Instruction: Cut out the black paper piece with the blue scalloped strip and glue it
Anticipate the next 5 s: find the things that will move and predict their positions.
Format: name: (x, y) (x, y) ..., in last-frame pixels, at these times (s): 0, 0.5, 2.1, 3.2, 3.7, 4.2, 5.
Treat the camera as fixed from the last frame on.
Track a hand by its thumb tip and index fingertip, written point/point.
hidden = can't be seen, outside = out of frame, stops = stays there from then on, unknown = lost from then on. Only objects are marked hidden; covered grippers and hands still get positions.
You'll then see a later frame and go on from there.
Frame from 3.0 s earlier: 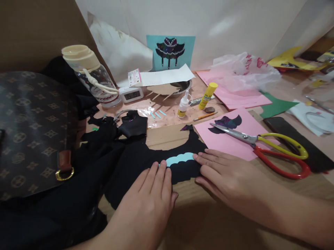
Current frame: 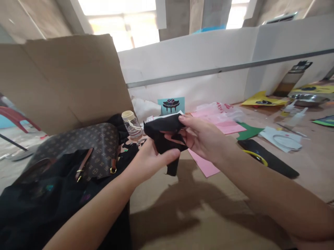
black piece with blue scalloped strip: (166, 135) (162, 145) (176, 134) (135, 126) (136, 129) (141, 130) (142, 137)
red and yellow handled scissors: (253, 157) (253, 157) (253, 157) (236, 158) (241, 160) (230, 129) (207, 134)
left hand: (179, 147)/(174, 132) (153, 124)/(161, 122) (149, 124)/(170, 139) (141, 122)/(140, 122) (141, 124)/(142, 125) (134, 117)/(145, 121) (143, 135)/(144, 129)
right hand: (176, 116)/(171, 120) (189, 102)/(186, 98) (181, 119)/(179, 116) (236, 151)/(228, 152) (240, 167)/(231, 156) (194, 115)/(184, 125) (183, 133)/(175, 137)

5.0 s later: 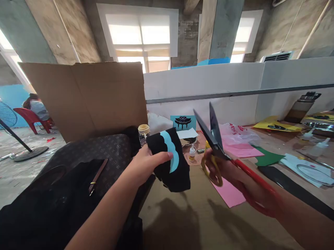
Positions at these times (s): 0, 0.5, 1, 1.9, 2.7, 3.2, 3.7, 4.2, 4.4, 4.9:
black piece with blue scalloped strip: (171, 156) (167, 208) (168, 204) (173, 215) (175, 217) (175, 219) (175, 217) (176, 219) (175, 220) (174, 217)
red and yellow handled scissors: (223, 156) (232, 198) (238, 229) (214, 228) (214, 230) (217, 230) (222, 228) (221, 226) (221, 226) (225, 228)
left hand: (174, 154)/(171, 148) (171, 211)/(170, 207) (175, 196)/(172, 189) (181, 207)/(177, 194) (183, 215)/(180, 200) (184, 217)/(182, 202) (181, 210)/(178, 189) (180, 219)/(182, 192) (180, 219)/(181, 194) (177, 214)/(176, 186)

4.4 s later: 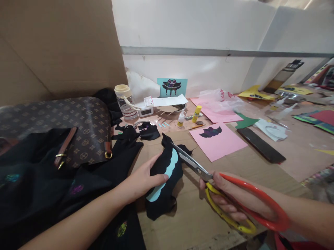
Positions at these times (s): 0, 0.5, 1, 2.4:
red and yellow handled scissors: (210, 178) (213, 178) (214, 179) (220, 178)
left hand: (170, 176)/(171, 156) (167, 173)/(165, 149) (167, 181)/(165, 156) (164, 184)/(170, 161)
right hand: (208, 171)/(204, 192) (208, 174)/(203, 188) (215, 172)/(206, 191) (220, 174)/(208, 188)

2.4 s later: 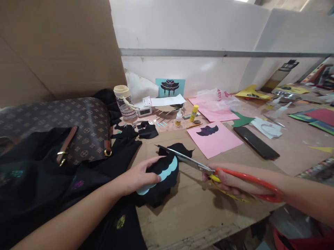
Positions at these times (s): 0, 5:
black piece with blue scalloped strip: (161, 178) (156, 185)
left hand: (162, 179)/(167, 158) (156, 191)/(166, 156)

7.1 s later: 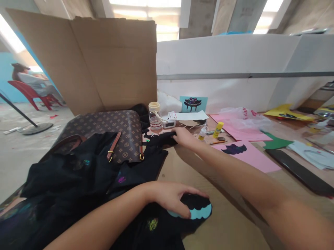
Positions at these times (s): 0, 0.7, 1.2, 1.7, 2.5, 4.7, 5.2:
black piece with blue scalloped strip: (192, 210) (191, 206) (198, 172) (214, 144) (204, 128) (196, 120) (200, 123)
red and yellow handled scissors: (253, 193) (253, 193) (253, 193) (253, 193) (253, 193) hidden (240, 167)
black offcut with pointed corners: (166, 144) (154, 140) (154, 140) (154, 140) hidden hidden hidden
crumpled black scraps: (163, 139) (150, 136) (150, 136) (150, 136) hidden hidden hidden
left hand: (189, 224)/(208, 197) (188, 217)/(207, 193) (205, 169)/(208, 149) unknown

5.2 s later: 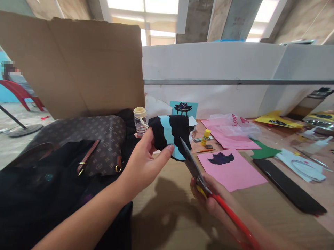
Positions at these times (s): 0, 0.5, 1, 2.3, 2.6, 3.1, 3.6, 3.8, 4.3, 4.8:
black piece with blue scalloped strip: (170, 137) (170, 136) (169, 136) (176, 142) (177, 142) (178, 143) (175, 149) (171, 153) (177, 147) (177, 149)
left hand: (177, 144)/(174, 131) (176, 144)/(173, 128) (177, 144)/(170, 124) (182, 152)/(178, 132) (183, 154)/(179, 132) (184, 156)/(182, 133) (171, 138)/(175, 138) (176, 143)/(174, 135) (183, 149)/(177, 138) (182, 151)/(175, 140)
right hand: (207, 201)/(191, 191) (207, 200)/(192, 191) (208, 201)/(193, 191) (211, 194)/(192, 185) (211, 198)/(191, 187) (211, 196)/(194, 189) (208, 204)/(193, 195) (205, 203)/(191, 196) (211, 195)/(192, 192) (212, 193)/(193, 192)

